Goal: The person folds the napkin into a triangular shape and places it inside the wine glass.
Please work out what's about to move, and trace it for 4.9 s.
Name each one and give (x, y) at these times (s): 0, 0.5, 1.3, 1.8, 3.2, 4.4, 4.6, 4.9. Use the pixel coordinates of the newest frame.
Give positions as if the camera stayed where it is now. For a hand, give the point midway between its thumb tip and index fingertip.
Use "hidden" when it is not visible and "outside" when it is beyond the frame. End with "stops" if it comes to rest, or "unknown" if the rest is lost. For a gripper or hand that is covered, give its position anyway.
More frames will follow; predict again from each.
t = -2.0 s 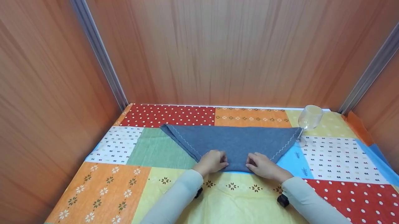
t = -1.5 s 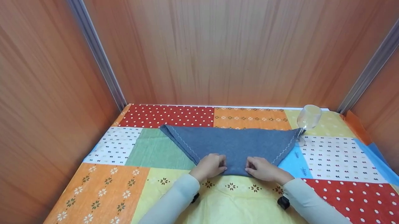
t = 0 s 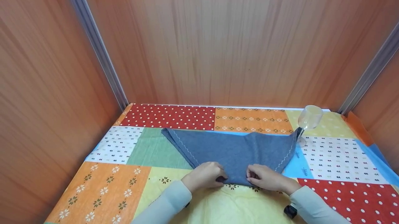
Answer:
right hand: (245, 180) (249, 185) (252, 189) (251, 186) (253, 181) (253, 187) (253, 186) (254, 183)

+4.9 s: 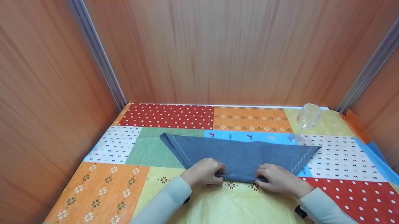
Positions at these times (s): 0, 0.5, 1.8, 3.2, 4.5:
left hand: (221, 177) (219, 169) (216, 169) (217, 169) (213, 159)
right hand: (253, 182) (253, 174) (254, 170) (255, 174) (257, 163)

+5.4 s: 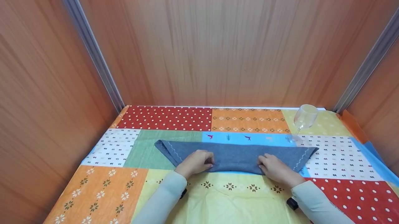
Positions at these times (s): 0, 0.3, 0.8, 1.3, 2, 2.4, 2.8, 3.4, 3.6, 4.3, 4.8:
left hand: (210, 165) (211, 166) (211, 166) (212, 168) (211, 163) (211, 157) (210, 156) (209, 160) (209, 163) (209, 164) (208, 166)
right hand: (256, 167) (256, 167) (256, 168) (257, 172) (256, 166) (256, 161) (256, 158) (257, 162) (257, 164) stops

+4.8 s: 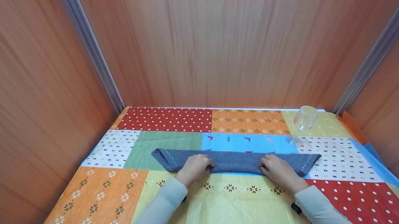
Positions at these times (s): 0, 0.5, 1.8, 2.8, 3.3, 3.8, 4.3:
left hand: (208, 167) (210, 169) (208, 158) (208, 159) (209, 165) (208, 165) (208, 170)

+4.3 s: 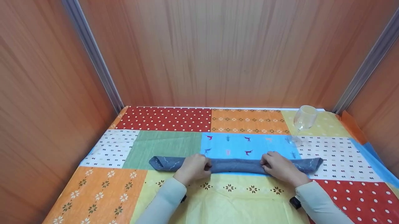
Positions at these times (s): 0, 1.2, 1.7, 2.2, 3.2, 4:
left hand: (207, 170) (206, 160) (206, 158) (220, 158) (226, 164) (227, 162)
right hand: (260, 167) (261, 163) (261, 161) (260, 162) (242, 161) (241, 163)

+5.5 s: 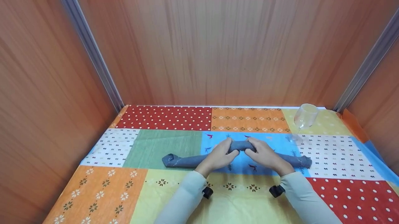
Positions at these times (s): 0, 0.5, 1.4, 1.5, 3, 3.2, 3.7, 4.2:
blue-gray cloth napkin: (241, 146) (242, 135) (244, 132) (244, 132) (243, 141) (243, 141) (237, 141) (220, 138)
left hand: (234, 150) (240, 137) (242, 129) (242, 129) (250, 150) (251, 149) (243, 145) (224, 140)
right hand: (242, 149) (243, 137) (241, 131) (239, 132) (240, 130) (240, 130) (244, 127) (263, 127)

